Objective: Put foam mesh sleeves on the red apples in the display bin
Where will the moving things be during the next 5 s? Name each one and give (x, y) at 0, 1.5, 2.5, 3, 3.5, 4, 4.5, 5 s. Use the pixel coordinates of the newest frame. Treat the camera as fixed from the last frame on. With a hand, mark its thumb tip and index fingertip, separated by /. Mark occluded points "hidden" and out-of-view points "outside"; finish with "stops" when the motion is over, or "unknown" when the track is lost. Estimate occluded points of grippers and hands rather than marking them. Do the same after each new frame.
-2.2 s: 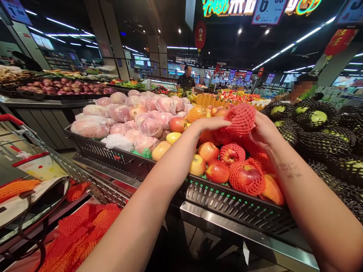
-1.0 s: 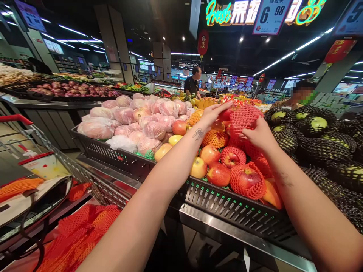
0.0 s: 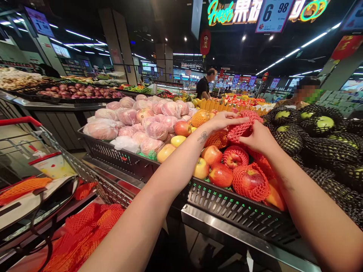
red foam mesh sleeve: (243, 127) (245, 129) (239, 117) (238, 117) (243, 128) (246, 120) (251, 121) (246, 122)
red apple: (237, 125) (244, 129) (237, 118) (234, 114) (244, 126) (245, 120) (251, 119) (246, 120)
left hand: (251, 121)/(239, 124) (246, 122)/(240, 124) (245, 102)/(243, 119) (233, 101)/(234, 112) (248, 116)/(244, 123) (237, 102)/(236, 111) (237, 108)/(236, 112) (245, 133)/(250, 108)
right hand: (235, 137)/(238, 129) (237, 137)/(246, 132) (245, 113)/(241, 120) (241, 118)/(246, 123) (233, 126)/(236, 121) (247, 114)/(247, 116) (256, 110)/(252, 113) (247, 113)/(240, 116)

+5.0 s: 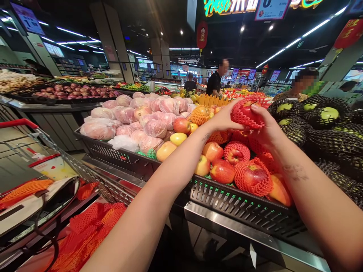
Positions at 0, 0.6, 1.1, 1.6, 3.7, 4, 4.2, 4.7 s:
red foam mesh sleeve: (247, 115) (197, 96) (215, 101) (213, 107) stops
red apple: (247, 113) (197, 98) (214, 102) (213, 107) stops
orange-red foam mesh sleeve: hidden hidden hidden hidden outside (111, 211) (163, 151) (231, 126)
left hand: (246, 128)/(251, 101) (202, 104)/(188, 91) (216, 108)/(206, 98) (221, 120)/(225, 106) outside unknown
right hand: (248, 106)/(240, 110) (252, 100)/(244, 109) (261, 95)/(244, 108) (244, 107)/(239, 115) (227, 160)/(223, 144) (224, 152)/(223, 139) (224, 137)/(223, 119) (237, 123)/(238, 111)

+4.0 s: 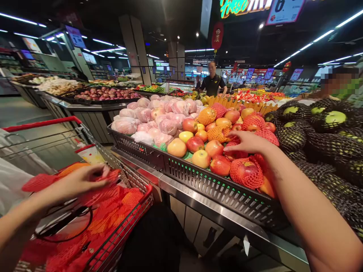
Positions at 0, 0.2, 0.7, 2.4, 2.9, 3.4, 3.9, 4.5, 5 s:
orange-red foam mesh sleeve: (133, 184) (171, 142) (231, 127) (246, 129) (253, 125) (247, 129) (241, 122) (238, 116) (244, 113)
red apple: (214, 149) (214, 149) (214, 149) (220, 134) (234, 129) (230, 126) (228, 123) (225, 116) (228, 113)
right hand: (224, 149)/(224, 139) (222, 135)/(224, 120) (236, 124)/(239, 114) (259, 127)/(248, 126) (231, 137)/(228, 128) (243, 131)/(239, 115) (234, 128)/(228, 115) (231, 124)/(235, 102) (233, 124)/(250, 109)

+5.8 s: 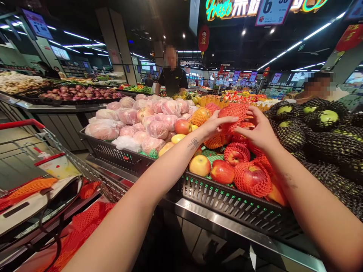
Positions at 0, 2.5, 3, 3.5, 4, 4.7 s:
orange-red foam mesh sleeve: (235, 117) (249, 118) (245, 119) (221, 136) (215, 141) (215, 145)
red apple: (233, 119) (248, 121) (245, 120) (222, 137) (215, 143) (215, 146)
apple in yellow-orange mesh sleeve: (216, 140) (217, 137) (220, 131) (205, 119) stops
left hand: (240, 119)/(237, 111) (209, 152)/(219, 130) (217, 146)/(217, 129) (213, 131)/(206, 119) unknown
right hand: (232, 128)/(239, 108) (241, 114)/(237, 118) (245, 111)/(240, 116) (218, 147)/(218, 124) (214, 155)/(215, 127) (212, 154)/(208, 138)

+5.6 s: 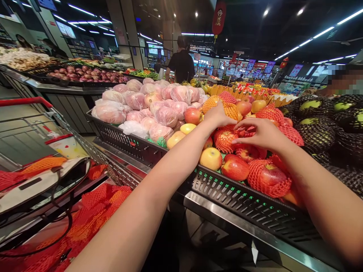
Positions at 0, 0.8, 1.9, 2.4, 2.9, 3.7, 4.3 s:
red foam mesh sleeve: hidden hidden hidden hidden hidden (254, 105) (243, 104)
left hand: (237, 126)/(222, 103) (238, 111)/(225, 98) unknown
right hand: (232, 142)/(232, 133) (241, 126)/(247, 125) (249, 121)/(251, 120) (249, 121)/(253, 121) (247, 122)/(251, 122) (254, 114)/(254, 113) (253, 118)/(256, 108)

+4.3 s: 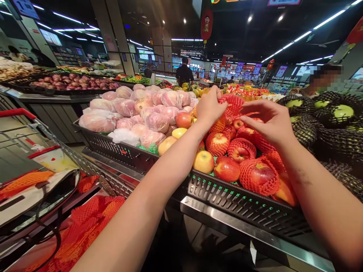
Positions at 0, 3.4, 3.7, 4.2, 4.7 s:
red foam mesh sleeve: (231, 107) (256, 117) (257, 119) (255, 114) (253, 110)
red apple: (183, 120) (247, 110) (242, 105) (242, 106) (241, 109)
left hand: (222, 104)/(224, 98) (259, 107)/(242, 113) (254, 98)/(243, 108) (254, 101)/(245, 105) (249, 118)/(241, 100)
right hand: (240, 120)/(242, 110) (237, 125)/(239, 104) (260, 107)/(270, 99) (257, 120)/(272, 105) (260, 114)/(276, 102)

